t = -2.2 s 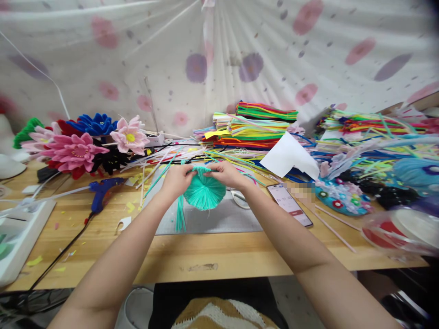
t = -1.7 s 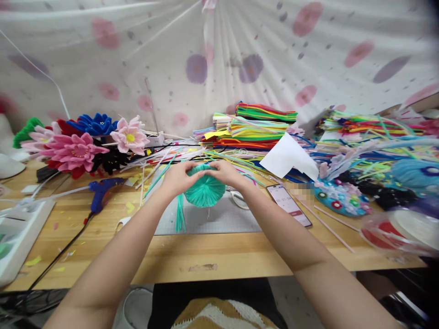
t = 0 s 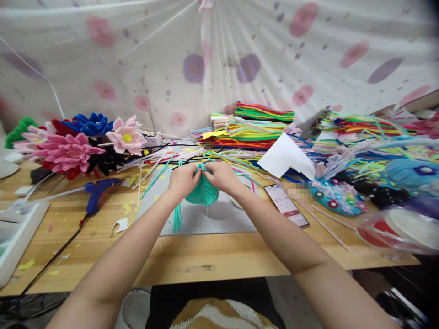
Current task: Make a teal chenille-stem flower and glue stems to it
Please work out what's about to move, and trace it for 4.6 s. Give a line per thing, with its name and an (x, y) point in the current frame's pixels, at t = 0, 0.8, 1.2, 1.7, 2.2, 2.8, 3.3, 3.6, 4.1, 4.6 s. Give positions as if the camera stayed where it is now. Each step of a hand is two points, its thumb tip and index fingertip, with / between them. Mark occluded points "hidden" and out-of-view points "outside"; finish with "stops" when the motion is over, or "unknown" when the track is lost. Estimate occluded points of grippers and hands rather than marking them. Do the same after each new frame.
teal chenille-stem flower: (202, 188) (201, 189) (204, 190) (204, 189) (200, 174) (203, 190) (202, 181) (205, 191) (206, 188) (213, 169)
left hand: (201, 171)/(196, 177) (195, 178)/(195, 177) (199, 188)/(208, 171) (196, 185)/(200, 183) (195, 178)/(193, 173) (202, 176)/(201, 177) (199, 172)/(195, 169) (204, 176)/(203, 175) (203, 176)/(202, 173) (198, 162)/(207, 165)
right hand: (205, 172)/(204, 173) (211, 180)/(210, 176) (208, 175)/(208, 176) (208, 180)/(214, 185) (210, 179)/(207, 172) (207, 178)/(208, 182) (215, 172)/(215, 173) (210, 174)/(210, 176) (211, 166)/(209, 169) (224, 171)/(221, 171)

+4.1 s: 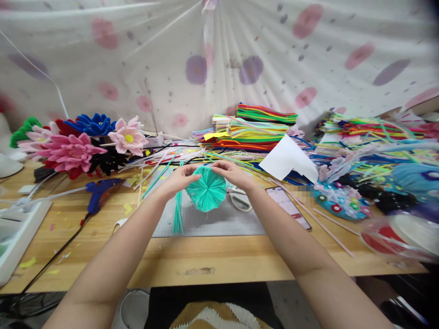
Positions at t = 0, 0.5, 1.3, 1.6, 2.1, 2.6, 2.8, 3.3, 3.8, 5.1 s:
teal chenille-stem flower: (206, 189) (214, 170) (262, 146) (277, 144) (301, 146) (361, 111) (356, 122) (363, 124) (294, 132) (189, 169)
left hand: (204, 177)/(203, 174) (199, 163)/(208, 166) (256, 150)/(251, 155) (275, 154)/(270, 158) (280, 178)/(282, 179) (245, 184)/(247, 184) (237, 180)/(239, 180) (230, 188)/(233, 187) (231, 183)/(234, 181) unknown
right hand: (212, 168)/(210, 170) (225, 172)/(222, 173) (275, 159)/(267, 158) (269, 158)/(267, 151) (289, 148)/(286, 153) (350, 104)/(337, 130) (343, 109)/(330, 130) (355, 113)/(344, 126) (269, 134)/(269, 150) (200, 191)/(202, 199)

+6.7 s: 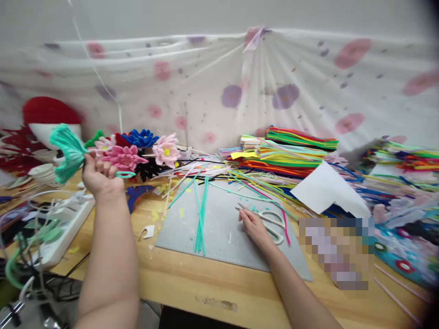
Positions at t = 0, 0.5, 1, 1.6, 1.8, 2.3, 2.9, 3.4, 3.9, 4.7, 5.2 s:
teal chenille-stem flower: (69, 152) (53, 154) (131, 168) (201, 181) (205, 185) (189, 181) (187, 182) (177, 180) (177, 179) (177, 180) (180, 179)
left hand: (87, 154)/(95, 154) (73, 156)/(75, 157) unknown
right hand: (241, 211)/(241, 222) (237, 213)/(239, 223) (240, 210)/(241, 219) (244, 207)/(242, 207) (250, 196)/(247, 193) (238, 192)/(235, 191) (237, 182)/(232, 180) (221, 177)/(218, 178) (226, 169)/(224, 170) (224, 172)/(223, 173) (225, 168)/(223, 168)

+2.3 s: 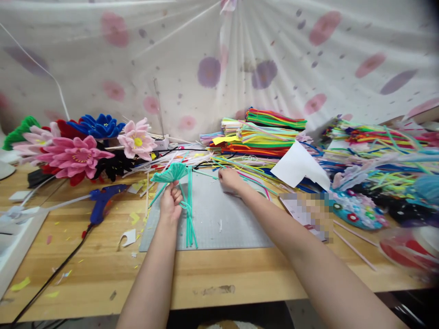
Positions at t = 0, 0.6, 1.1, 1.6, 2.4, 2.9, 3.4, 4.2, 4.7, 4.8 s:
teal chenille-stem flower: (170, 175) (171, 174) (162, 169) (163, 167) (162, 168) (162, 167) (192, 169) (199, 181) (198, 194) (196, 194)
thin metal wire: hidden hidden hidden hidden hidden hidden (227, 169) (235, 202) (231, 203) (230, 203)
left hand: (175, 182)/(177, 183) (176, 184)/(179, 182) (163, 183)/(163, 184) (162, 181)/(164, 182) (163, 182)/(165, 181) (164, 181)/(166, 181) (190, 183)/(183, 188) (186, 185)/(185, 188) (182, 202)/(176, 204) (181, 202)/(176, 203)
right hand: (223, 179)/(220, 179) (221, 170)/(216, 168) (205, 166)/(201, 167) (208, 157)/(207, 158) (207, 161)/(206, 161) (208, 155)/(205, 156) (233, 181)/(230, 183) (222, 203)/(226, 206) (225, 204)/(226, 201) (226, 204)/(227, 201)

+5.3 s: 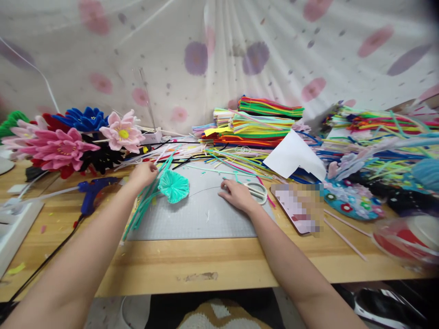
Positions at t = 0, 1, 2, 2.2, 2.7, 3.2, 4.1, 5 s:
single teal chenille stem: hidden (144, 197) (249, 226) (249, 228) (252, 234) (243, 233) (245, 236) (245, 230)
thin metal wire: (206, 189) (206, 189) (206, 189) (206, 191) (194, 207) (192, 209) (205, 202) (205, 201)
left hand: (157, 173)/(157, 172) (160, 172)/(158, 173) (209, 192)/(206, 198) (197, 193)/(196, 192) (191, 185)/(181, 178) (196, 185)/(195, 179) (204, 192)/(204, 192) (205, 194)/(207, 189)
right hand: (222, 192)/(223, 189) (224, 189)/(224, 191) (225, 167)/(229, 181) (220, 176)/(219, 185) (212, 193)/(214, 197) (207, 191)/(206, 199) (208, 193)/(205, 198) (213, 196)/(215, 201)

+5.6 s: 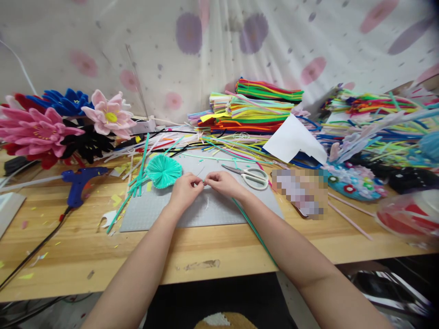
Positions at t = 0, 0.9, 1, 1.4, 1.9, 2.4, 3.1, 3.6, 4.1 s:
single teal chenille stem: (246, 217) (232, 221) (234, 221) (254, 216) (229, 215) (246, 212) (243, 207) (220, 217) (232, 212)
thin metal wire: (202, 174) (197, 174) (200, 172) (207, 194) (199, 171) (204, 185) (202, 173) (198, 176) (199, 175)
left hand: (201, 183)/(204, 186) (193, 172)/(187, 176) (194, 171)/(189, 174) (207, 190)/(204, 192) (194, 171)/(190, 177) (204, 177)/(201, 184) (202, 182)/(200, 182) (196, 175)/(194, 176) (198, 175)/(198, 177)
right hand: (206, 182)/(205, 188) (192, 182)/(196, 188) (194, 181)/(197, 186) (213, 188)/(214, 192) (194, 181)/(198, 185) (208, 180)/(210, 185) (211, 173)/(213, 180) (199, 184)/(200, 186) (198, 181)/(201, 183)

